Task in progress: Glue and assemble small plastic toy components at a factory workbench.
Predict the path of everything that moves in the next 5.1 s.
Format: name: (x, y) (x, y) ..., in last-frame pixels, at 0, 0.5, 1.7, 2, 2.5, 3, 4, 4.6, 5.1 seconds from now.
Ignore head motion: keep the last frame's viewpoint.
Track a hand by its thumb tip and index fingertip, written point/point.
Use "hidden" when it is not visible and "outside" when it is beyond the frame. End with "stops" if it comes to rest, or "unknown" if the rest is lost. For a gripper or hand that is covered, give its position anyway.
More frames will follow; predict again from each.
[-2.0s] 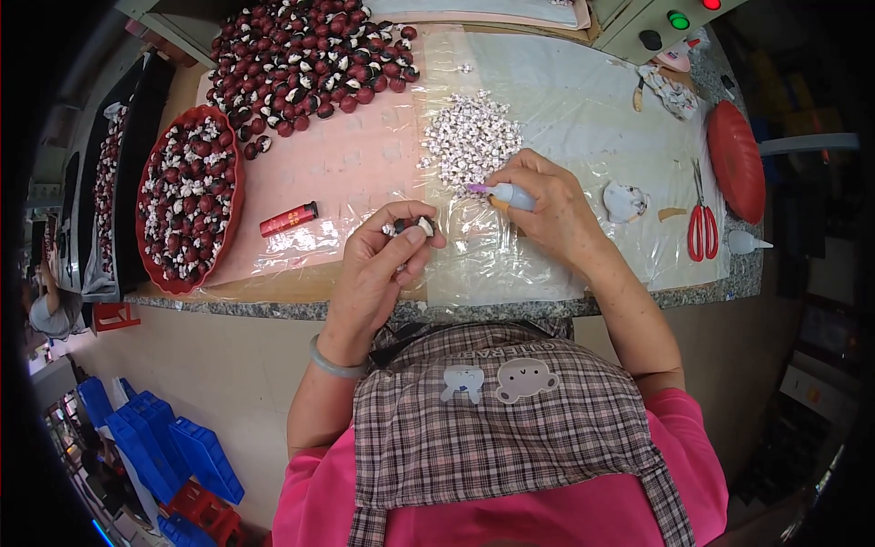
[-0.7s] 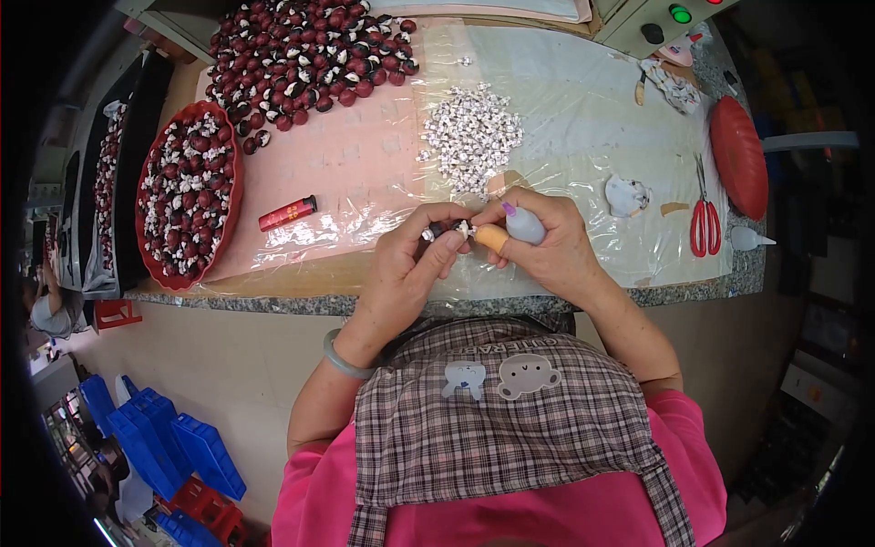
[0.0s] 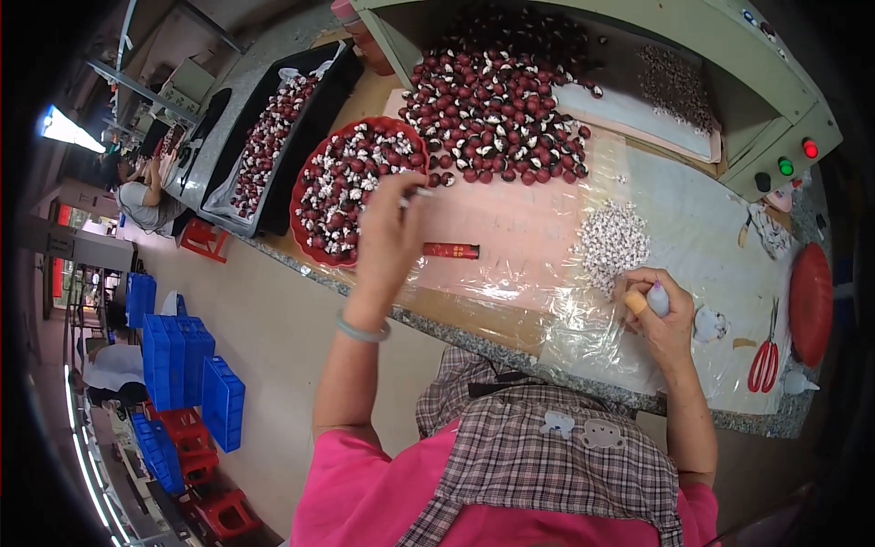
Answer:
glue bottle with purple nozzle: (658, 298) (661, 285) (656, 312) (649, 315) (648, 315) (640, 314) (633, 316) stops
heap of small white toy bodies: (674, 86) (674, 86) (672, 113) (678, 112) (680, 119) (680, 114) (651, 82) (646, 85) (653, 109)
left hand: (418, 200)/(421, 183) (364, 158)/(366, 142) (688, 89)/(686, 82) (689, 90)/(691, 82) (698, 106)/(699, 106) (696, 105)/(698, 104) (692, 119)/(690, 106) (710, 122)/(698, 105) (681, 80)/(685, 60)
right hand: (628, 297)/(630, 277) (636, 282)/(639, 263) (635, 318)/(649, 277) (630, 323)/(641, 284) (631, 322)/(641, 284) (622, 322)/(635, 283) (620, 325)/(627, 287) stops

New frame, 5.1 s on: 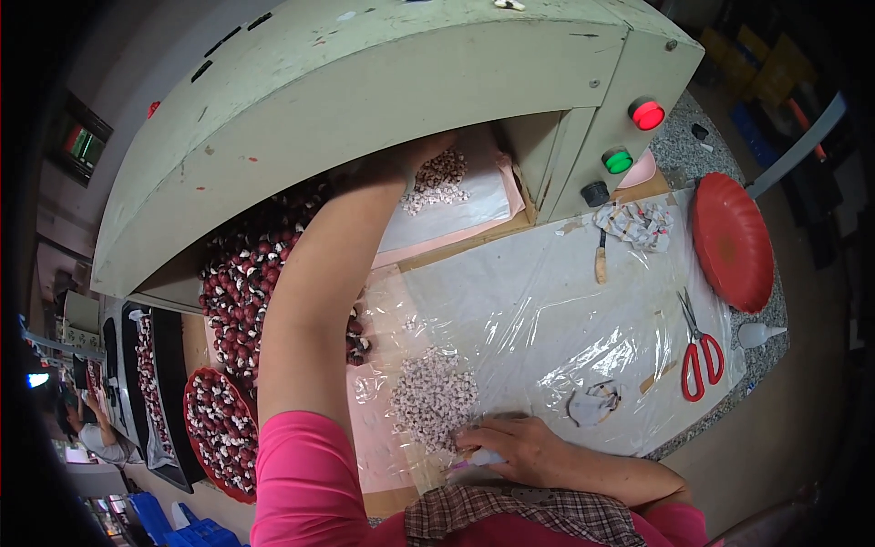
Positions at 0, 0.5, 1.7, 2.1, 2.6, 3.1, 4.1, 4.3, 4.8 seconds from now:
glue bottle with purple nozzle: (484, 457) (481, 460) (483, 457) (515, 437) (514, 411) (517, 454) (505, 492) (504, 493) (496, 498)
heap of small white toy bodies: (436, 178) (430, 168) (452, 170) (422, 156) stops
red and black toy head: hidden hidden hidden hidden (364, 342) (395, 441) (439, 477) stops
left hand: (455, 116)/(449, 88) (410, 128)/(405, 103) (442, 133)/(422, 119) (329, 274)/(335, 249) (364, 349)/(361, 333) (394, 450)/(391, 430) (434, 482)/(439, 464) stops
right hand: (477, 468)/(467, 439) (481, 472)/(468, 441) (483, 457)/(470, 443) (477, 451)/(475, 431) (500, 428)/(498, 400) (510, 464)/(507, 434) (502, 497)/(508, 459) (500, 496)/(505, 459) (487, 501)/(493, 469)

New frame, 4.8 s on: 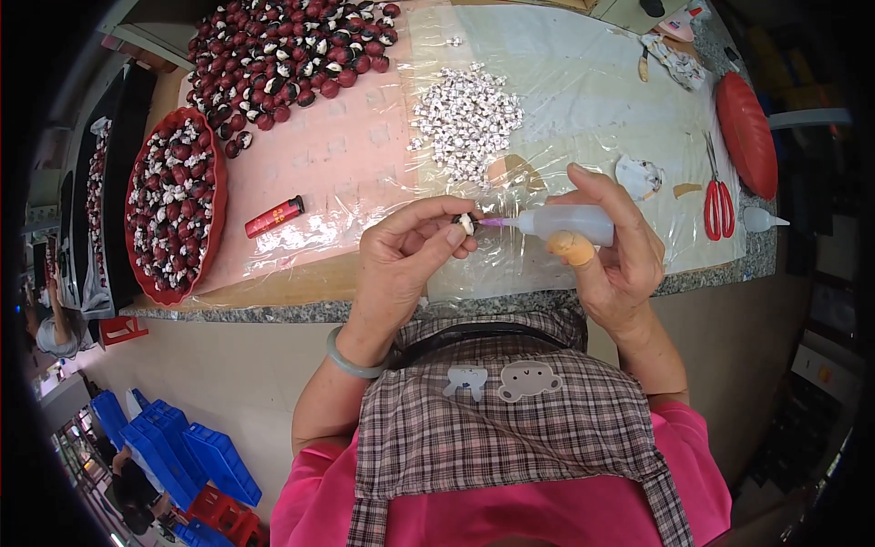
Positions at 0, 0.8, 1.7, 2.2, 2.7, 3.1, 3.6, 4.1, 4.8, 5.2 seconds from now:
glue bottle with purple nozzle: (566, 224) (561, 182) (540, 181) (538, 220) (525, 244) (551, 210) (554, 220) (564, 206) (575, 190) (585, 191)
red and black toy head: (465, 224) (420, 217) (429, 218) (462, 231) (462, 235) hidden hidden hidden hidden hidden
small white toy body: hidden hidden (485, 203) (480, 229) (471, 234) hidden hidden hidden (417, 245) (433, 252)
red and black toy head: hidden hidden hidden hidden hidden hidden hidden (376, 91) (445, 206) (457, 215)
left hand: (458, 232)/(465, 204) (412, 226)/(419, 194) (425, 228)/(430, 195) (457, 241)/(461, 212) (463, 246)/(466, 217) (355, 149)/(359, 125) (371, 71)/(386, 53) (367, 99)/(378, 79) (429, 206)/(447, 178) (441, 210)/(457, 189)
right hand: (549, 235)/(570, 168) (554, 200)/(558, 167) (499, 200)/(494, 191) (493, 232)/(490, 218) (483, 241)/(484, 230) (504, 222)/(499, 194) (513, 228)/(512, 207) (522, 218)/(527, 184) (568, 194)/(568, 160) (569, 203)/(581, 151)

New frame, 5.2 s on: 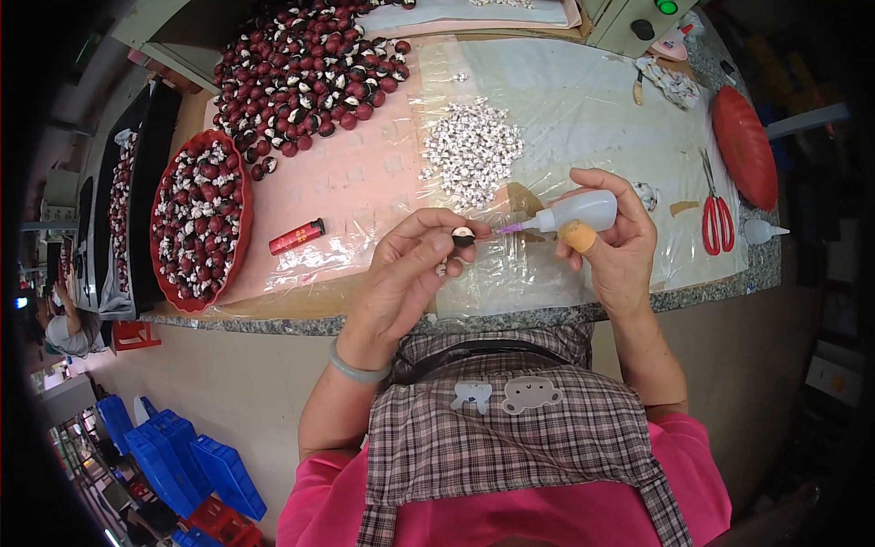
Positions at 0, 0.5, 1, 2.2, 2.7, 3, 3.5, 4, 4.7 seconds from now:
glue bottle with purple nozzle: (577, 212) (583, 226) (573, 233) (545, 194) (507, 194) (539, 209) (536, 244) (527, 257) (548, 238)
small white toy body: (440, 269) hidden hidden (392, 276) (393, 281) hidden hidden hidden hidden
red and black toy head: (462, 237) (468, 239) (473, 247) (406, 236) (406, 240) (439, 242) (468, 251) (464, 249) hidden
small white toy body: hidden hidden hidden hidden hidden (493, 223) (485, 252) (472, 249) hidden
left hand: (448, 232)/(462, 213) (457, 243)/(471, 214) (468, 255)/(481, 228) (394, 245)/(408, 214) (401, 252)/(408, 217) (433, 251)/(444, 221) (466, 258)/(479, 232) (466, 257)/(476, 233) (350, 133)/(342, 113)
right hand: (562, 223)/(573, 175) (582, 231)/(589, 173) (572, 237)/(578, 179) (519, 205)/(520, 182) (499, 202)/(505, 187) (506, 227)/(507, 220) (501, 256)/(495, 241) (491, 259)/(483, 244) (514, 245)/(507, 225)

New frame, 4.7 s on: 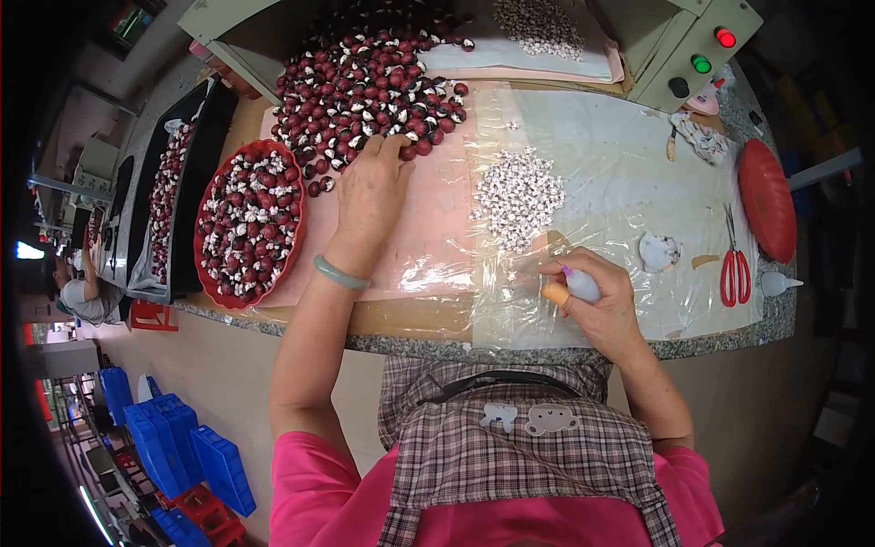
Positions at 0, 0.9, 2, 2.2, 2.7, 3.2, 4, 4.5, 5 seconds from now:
glue bottle with purple nozzle: (581, 284) (590, 272) (600, 276) (597, 276) (607, 253) (552, 246) (556, 252) (573, 283) (568, 292)
red and black toy head: hidden (469, 280) (479, 278) (478, 278) (449, 274) hidden hidden (472, 295) (477, 296)
red and black toy head: (406, 152) (489, 258) (511, 272) (512, 272) (483, 264) (438, 263) (450, 270) (501, 288) (506, 287)
left hand: (408, 166)/(403, 146) (476, 251)/(491, 242) (507, 271)/(516, 254) (509, 273)/(517, 255) (480, 268)/(491, 238) (430, 266)/(446, 248) (444, 273)/(458, 253) (499, 293)/(509, 270) (508, 297)/(514, 274)
right hand: (550, 288)/(546, 269) (582, 279)/(578, 252) (596, 279)/(610, 225) (591, 279)/(605, 226) (602, 266)/(609, 223) (540, 251)/(545, 237) (542, 259)/(538, 239) (531, 293)/(528, 282) (529, 298)/(534, 287)

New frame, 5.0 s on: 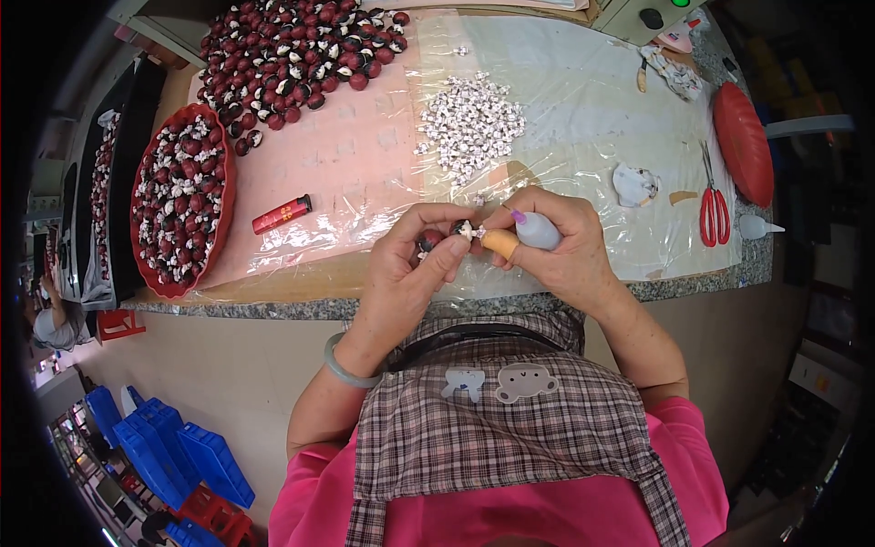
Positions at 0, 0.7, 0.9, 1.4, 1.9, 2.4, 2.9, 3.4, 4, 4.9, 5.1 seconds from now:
glue bottle with purple nozzle: (536, 230) (532, 249) (522, 237) (570, 215) (580, 217) (558, 200) (559, 189) (544, 173) (525, 169) (529, 184) (535, 195)
red scalloped plastic bowl: (183, 200) (183, 200) (183, 200) (183, 200) (183, 196) (202, 187) (201, 191) (118, 221) (64, 267) (178, 244) (197, 225)
left hand: (465, 240)/(470, 213) (466, 247)/(469, 222) (450, 233)/(463, 218) (139, 204)/(136, 181) (127, 239)/(114, 223) (169, 268)/(172, 251) (177, 282)/(181, 248) (117, 337)/(111, 291) (55, 305)/(55, 305) (163, 339)/(150, 306) (166, 302)/(171, 284)
right hand: (490, 239)/(495, 226) (486, 255)/(488, 235) (481, 240)/(474, 213) (531, 219)/(526, 201) (541, 216)/(540, 201) (520, 202)/(520, 189) (521, 190)/(519, 179) (506, 176)/(504, 168) (490, 178)/(489, 170) (493, 195)/(487, 180) (496, 207)/(492, 189)

